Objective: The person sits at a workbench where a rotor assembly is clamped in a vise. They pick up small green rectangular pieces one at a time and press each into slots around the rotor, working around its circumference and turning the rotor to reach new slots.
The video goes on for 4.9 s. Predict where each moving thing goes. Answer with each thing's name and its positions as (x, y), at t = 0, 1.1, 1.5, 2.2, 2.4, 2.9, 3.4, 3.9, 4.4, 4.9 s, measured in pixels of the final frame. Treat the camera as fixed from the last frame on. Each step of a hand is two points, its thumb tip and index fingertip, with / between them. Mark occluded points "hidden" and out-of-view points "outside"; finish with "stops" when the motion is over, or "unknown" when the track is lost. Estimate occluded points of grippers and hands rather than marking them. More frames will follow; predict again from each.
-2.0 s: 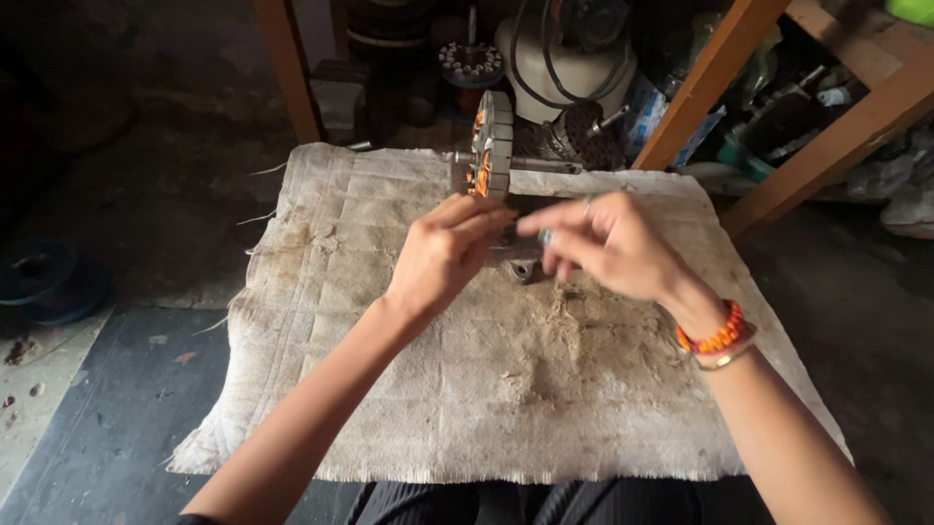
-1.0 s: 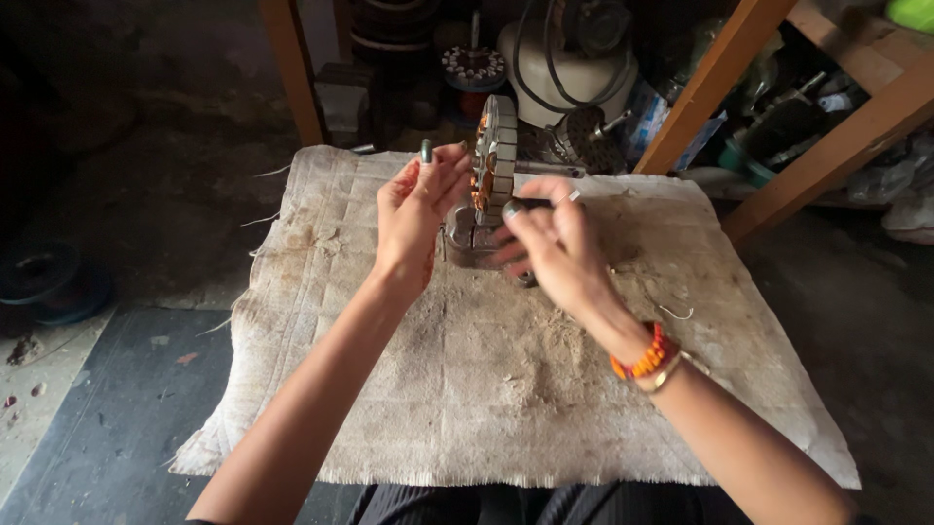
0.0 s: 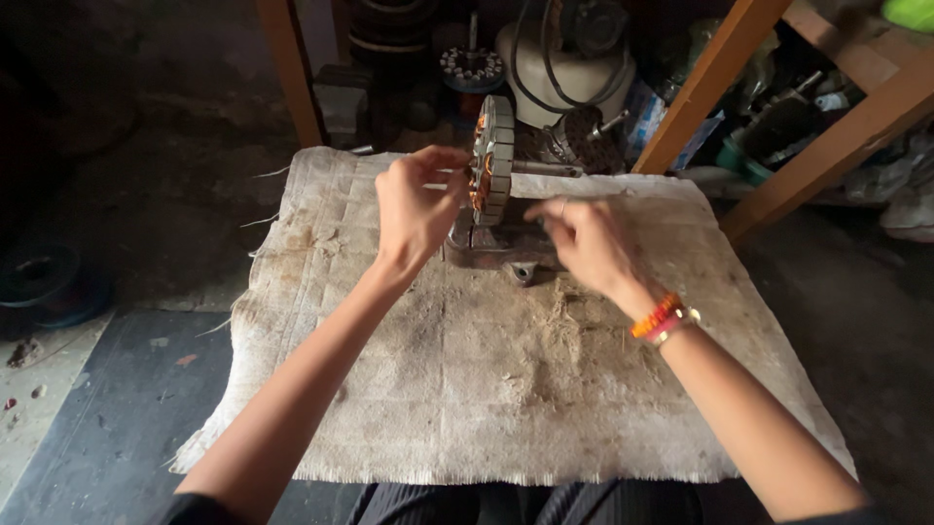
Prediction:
left hand: (451, 175)/(463, 154) (485, 263)/(519, 252) (485, 256)/(505, 246) (449, 176)/(464, 172) (449, 175)/(464, 169) (427, 164)/(444, 160) (415, 157)/(427, 143) (465, 144)/(466, 129) (454, 168)/(461, 142) (512, 240)/(531, 221)
right hand: (549, 220)/(528, 212) (572, 227)/(533, 207) (523, 221)/(502, 209) (526, 205)/(515, 195) (532, 196)/(521, 185) (528, 182)/(521, 174) (522, 188)/(513, 166) (534, 152)/(517, 151) (562, 220)/(539, 219) (564, 233)/(539, 227)

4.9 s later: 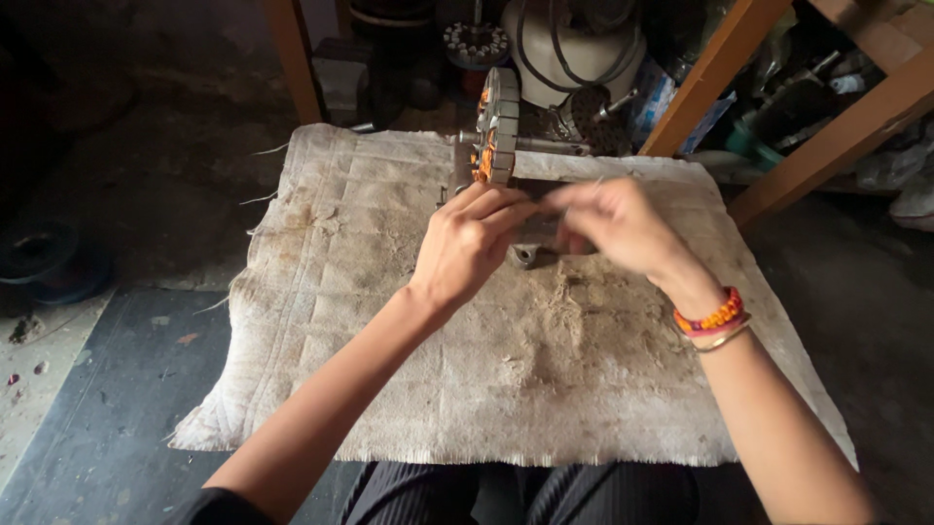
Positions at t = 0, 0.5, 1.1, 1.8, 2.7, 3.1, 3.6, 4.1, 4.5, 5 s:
left hand: (514, 223)/(534, 202) (502, 181)/(510, 170) (451, 152)/(461, 141) (469, 119)/(472, 122) (511, 228)/(523, 200) (495, 207)/(518, 192) (452, 159)/(464, 152) (453, 144)/(459, 144) (470, 128)/(469, 137) (464, 155)/(464, 136)
right hand: (568, 216)/(542, 209) (534, 179)/(524, 164) (502, 192)/(491, 193) (567, 114)/(558, 102) (541, 246)/(524, 232) (529, 194)/(514, 178) (528, 163)/(523, 149) (493, 214)/(499, 189) (519, 152)/(502, 151) (559, 185)/(536, 177)

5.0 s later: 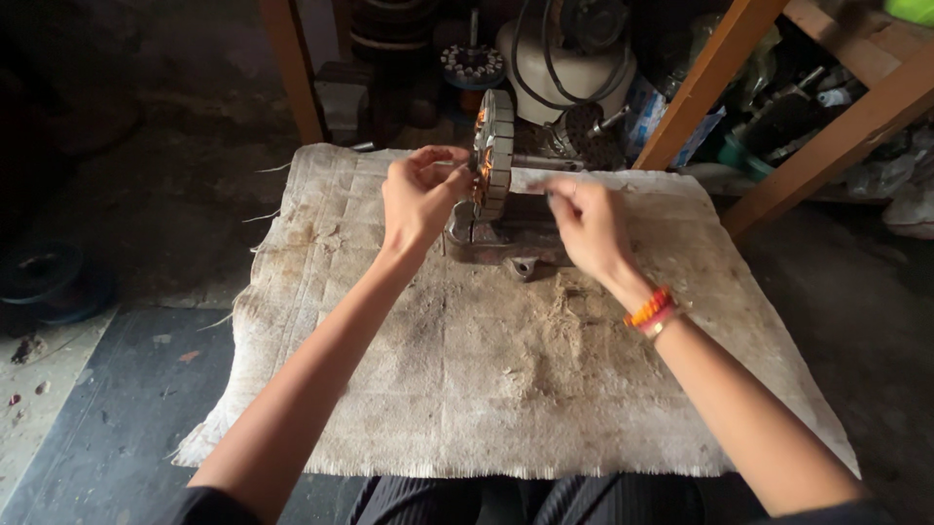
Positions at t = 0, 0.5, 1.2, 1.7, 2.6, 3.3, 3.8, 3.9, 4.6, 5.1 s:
left hand: (462, 171)/(461, 153) (513, 230)/(527, 206) (466, 193)/(476, 182) (443, 169)/(455, 170) (465, 148)/(464, 141) (457, 204)/(483, 157) (471, 158)/(487, 135) (455, 161)/(485, 138) (476, 229)/(499, 204) (481, 228)/(501, 210)
right hand: (555, 199)/(533, 192) (558, 245)/(530, 232) (524, 192)/(511, 180) (521, 178)/(517, 167) (552, 141)/(535, 130) (555, 231)/(535, 224) (550, 236)/(529, 224) (551, 237)/(531, 224) (558, 272)/(536, 268) (524, 223)/(498, 195)

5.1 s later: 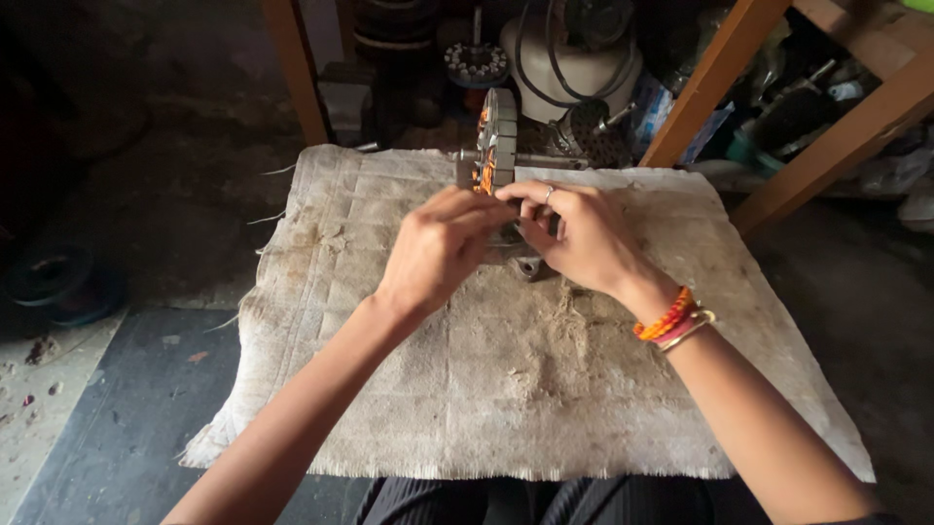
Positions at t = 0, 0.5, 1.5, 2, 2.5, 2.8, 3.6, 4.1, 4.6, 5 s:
left hand: (486, 228)/(506, 210) (443, 174)/(452, 166) (458, 147)/(457, 149) (442, 204)/(443, 173) (503, 245)/(517, 227) (482, 213)/(498, 197) (437, 168)/(451, 161) (456, 150)/(456, 145) (450, 200)/(457, 170) (498, 256)/(519, 236)
right hand: (529, 222)/(503, 195) (529, 174)/(522, 161) (572, 142)/(561, 134) (559, 281)/(541, 278) (553, 240)/(533, 231) (529, 206)/(514, 194) (527, 216)/(519, 210) (578, 153)/(565, 142) (567, 280)/(546, 277) (554, 264)/(532, 260)

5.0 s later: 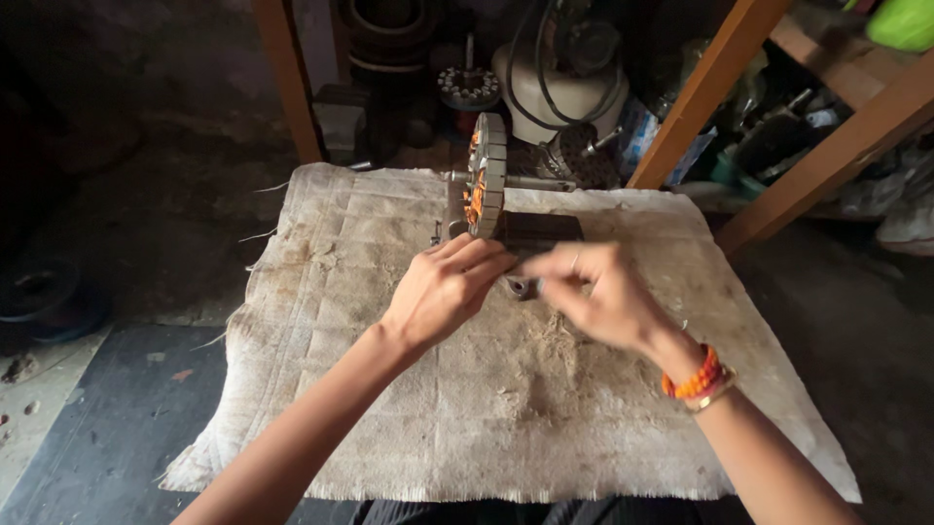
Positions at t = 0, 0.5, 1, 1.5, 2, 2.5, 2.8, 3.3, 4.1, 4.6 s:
left hand: (490, 274)/(510, 255) (458, 217)/(471, 200) (439, 200)/(450, 195) (453, 176)/(452, 158) (456, 195)/(461, 177) (511, 289)/(504, 277) (505, 303)/(504, 296) (501, 323)/(492, 313) (511, 322)/(495, 325) (504, 320)/(486, 325)
right hand: (545, 283)/(523, 278) (520, 209)/(514, 199) (514, 220)/(516, 189) (534, 186)/(515, 187) (560, 217)/(541, 207) (526, 335)/(510, 317) (552, 259)/(538, 247) (468, 196)/(505, 169) (482, 183)/(513, 167) (482, 177)/(508, 161)

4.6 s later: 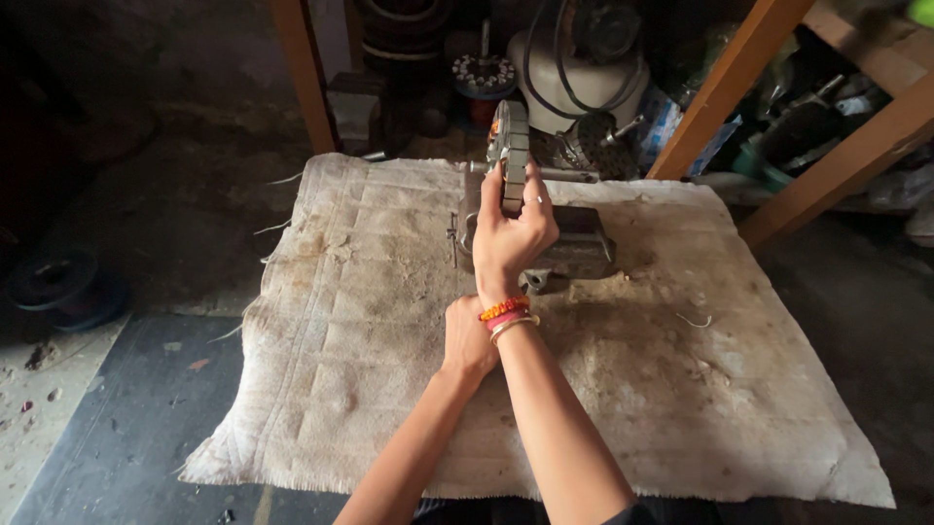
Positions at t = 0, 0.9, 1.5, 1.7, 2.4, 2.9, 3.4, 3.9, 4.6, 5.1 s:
left hand: (517, 313)/(499, 318) (515, 296)/(499, 300) (520, 292)/(502, 294) (519, 293)/(501, 298) (525, 300)/(522, 296) (514, 236)/(539, 183) (511, 217)/(514, 207) (478, 165)/(486, 159) (449, 145)/(450, 146) (476, 132)/(462, 143)
right hand: (497, 168)/(524, 151) (495, 166)/(521, 150) (496, 156)/(526, 139) (492, 161)/(538, 137) (548, 219)/(538, 189) (560, 222)/(539, 200) (563, 213)/(541, 183) (552, 181)/(541, 170) (531, 198)/(505, 220) (576, 139)/(566, 131)

